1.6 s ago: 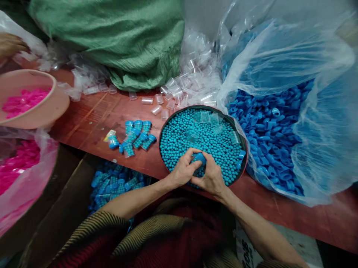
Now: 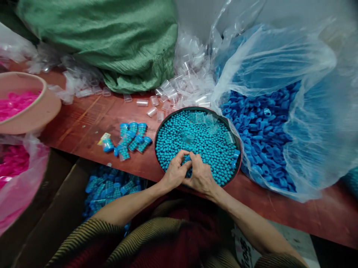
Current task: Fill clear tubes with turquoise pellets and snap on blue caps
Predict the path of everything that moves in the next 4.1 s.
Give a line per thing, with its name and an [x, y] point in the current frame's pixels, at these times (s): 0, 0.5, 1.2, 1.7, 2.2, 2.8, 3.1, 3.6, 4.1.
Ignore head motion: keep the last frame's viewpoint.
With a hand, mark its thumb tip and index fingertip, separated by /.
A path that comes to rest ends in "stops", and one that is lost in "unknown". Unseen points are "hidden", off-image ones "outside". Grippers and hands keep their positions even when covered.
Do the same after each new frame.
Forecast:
pellet tube with blue cap: [187, 160] [136, 139] [129, 135] stops
clear plastic tube: hidden hidden [185, 146] [188, 145] [191, 148] [191, 153] [193, 157] [195, 159] [193, 160]
blue cap: [237, 154] hidden hidden [226, 145] [198, 145] [194, 151] [196, 155] stops
left hand: [192, 161]/[192, 157] [138, 140]/[134, 130] [188, 152]/[189, 144] [193, 152]/[193, 147] [196, 152]/[197, 150] [195, 155]/[198, 147] [196, 159]/[197, 151] [198, 161]/[200, 150] [198, 159]/[197, 153]
right hand: [178, 171]/[186, 150] [214, 141]/[210, 137] [222, 159]/[221, 155] [228, 148]/[231, 146] [203, 151]/[196, 140] [201, 156]/[195, 154] [203, 157]/[201, 147] [187, 170]/[196, 147] [185, 169]/[193, 147]

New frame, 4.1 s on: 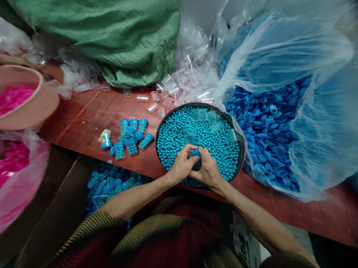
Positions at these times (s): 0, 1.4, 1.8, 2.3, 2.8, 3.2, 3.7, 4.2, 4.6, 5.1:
clear plastic tube: [195, 159] [132, 136] [138, 133] stops
blue cap: [196, 153] hidden [139, 128] stops
clear plastic tube: hidden [197, 135] [203, 149] [201, 158] [192, 150] [190, 149] [187, 149] stops
handful of blue caps: hidden hidden hidden hidden [261, 134] [242, 120] [211, 131] [203, 132] stops
left hand: [200, 157]/[199, 151] [142, 134]/[139, 124] [179, 154]/[183, 148] [197, 160]/[204, 155] [196, 150]/[194, 146] [195, 146]/[192, 144] [194, 146]/[191, 143] stops
right hand: [187, 167]/[195, 145] [195, 136]/[194, 133] [203, 149]/[201, 150] [195, 154]/[198, 157] [247, 134]/[254, 130] [233, 128]/[230, 124] [222, 138]/[216, 137] [210, 139]/[210, 132] [218, 144]/[212, 138] [203, 138]/[205, 134]

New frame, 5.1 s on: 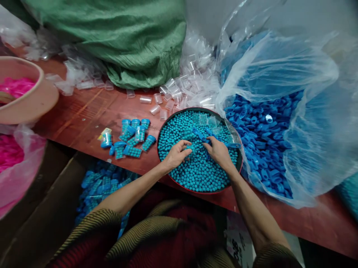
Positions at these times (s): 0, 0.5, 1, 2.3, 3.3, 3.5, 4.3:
clear plastic tube: [188, 150] [190, 152] [190, 153] [193, 157] [134, 143] stops
blue cap: [206, 141] [193, 148] [193, 149] [194, 150] hidden hidden hidden
blue cap: hidden hidden hidden hidden [203, 144] [203, 147] [194, 140]
left hand: [193, 150]/[191, 146] [195, 154]/[195, 144] [193, 156]/[196, 143] [195, 155]/[197, 148] [183, 140]/[185, 133] [189, 141]/[189, 133] [190, 142]/[191, 142]
right hand: [203, 142]/[205, 138] [197, 151]/[191, 144] [198, 153]/[193, 148] [182, 163]/[194, 144] [205, 144]/[201, 137] [210, 151]/[200, 146] [200, 143]/[195, 137]

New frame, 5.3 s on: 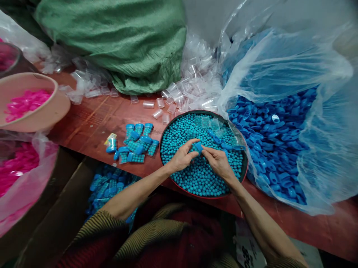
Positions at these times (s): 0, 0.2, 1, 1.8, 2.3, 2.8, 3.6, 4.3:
clear plastic tube: [194, 150] [195, 153] [195, 157] [197, 160] [178, 153] [153, 148] stops
blue cap: [198, 147] [199, 150] [197, 153] [198, 153] [180, 148] [155, 141] stops
clear plastic tube: hidden hidden hidden hidden hidden [187, 137] [193, 138] [196, 147]
blue cap: hidden hidden hidden hidden hidden hidden [213, 147] [203, 145]
left hand: [198, 154]/[200, 141] [198, 155]/[201, 145] [197, 157]/[199, 151] [200, 158]/[201, 150] [179, 150]/[180, 144] [183, 139]/[181, 132] [194, 139]/[195, 138] [198, 151]/[201, 146]
right hand: [202, 151]/[196, 149] [203, 154]/[196, 152] [201, 160]/[194, 155] [187, 168]/[198, 145] [192, 160]/[193, 146] [210, 145]/[208, 141] [214, 151]/[211, 151] [205, 146]/[205, 150]

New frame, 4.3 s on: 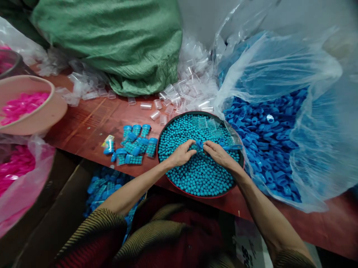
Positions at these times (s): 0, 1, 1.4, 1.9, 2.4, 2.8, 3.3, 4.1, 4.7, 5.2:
clear plastic tube: [194, 147] [192, 154] [194, 154] [194, 157] [193, 159] [192, 159] [196, 162] [196, 167] [167, 154] [138, 131]
blue cap: [200, 145] [197, 152] [198, 152] [198, 155] [196, 156] [196, 155] [196, 154] [196, 160] [169, 150] [140, 128]
left hand: [195, 151]/[199, 146] [196, 155]/[198, 146] [197, 156]/[197, 147] [196, 159]/[197, 147] [198, 162]/[200, 149] [196, 161]/[197, 147] [198, 161]/[199, 148] [201, 162]/[199, 157] [168, 154]/[170, 146] [140, 130]/[140, 121]
right hand: [202, 146]/[202, 150] [197, 151]/[202, 155] [203, 150]/[201, 144] [200, 157]/[193, 146] [198, 159]/[196, 153] [198, 157]/[195, 152] [189, 167]/[196, 147] [189, 175]/[194, 150] [184, 170]/[188, 147] [150, 151]/[145, 136]

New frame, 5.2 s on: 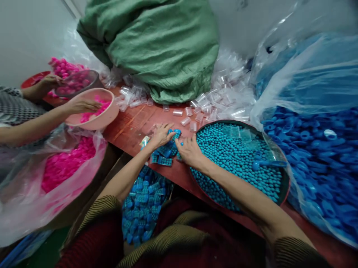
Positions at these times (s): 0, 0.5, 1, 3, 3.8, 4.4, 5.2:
bunch of capped pellet tubes: [166, 150] [148, 160] [151, 193] hidden hidden hidden hidden
handful of clear tubes: [218, 106] [218, 106] [218, 106] [233, 100] [231, 132] stops
left hand: [172, 133]/[172, 126] [150, 152]/[151, 145] [152, 150]/[152, 143] [224, 94]/[224, 94] [229, 100]/[227, 95] [229, 99]/[228, 88] [211, 147]/[209, 138]
right hand: [179, 154]/[176, 140] [156, 161]/[155, 155] [193, 187]/[190, 180] [243, 96]/[241, 93] [242, 107]/[240, 105] [244, 95]/[242, 95] [232, 155]/[228, 149]

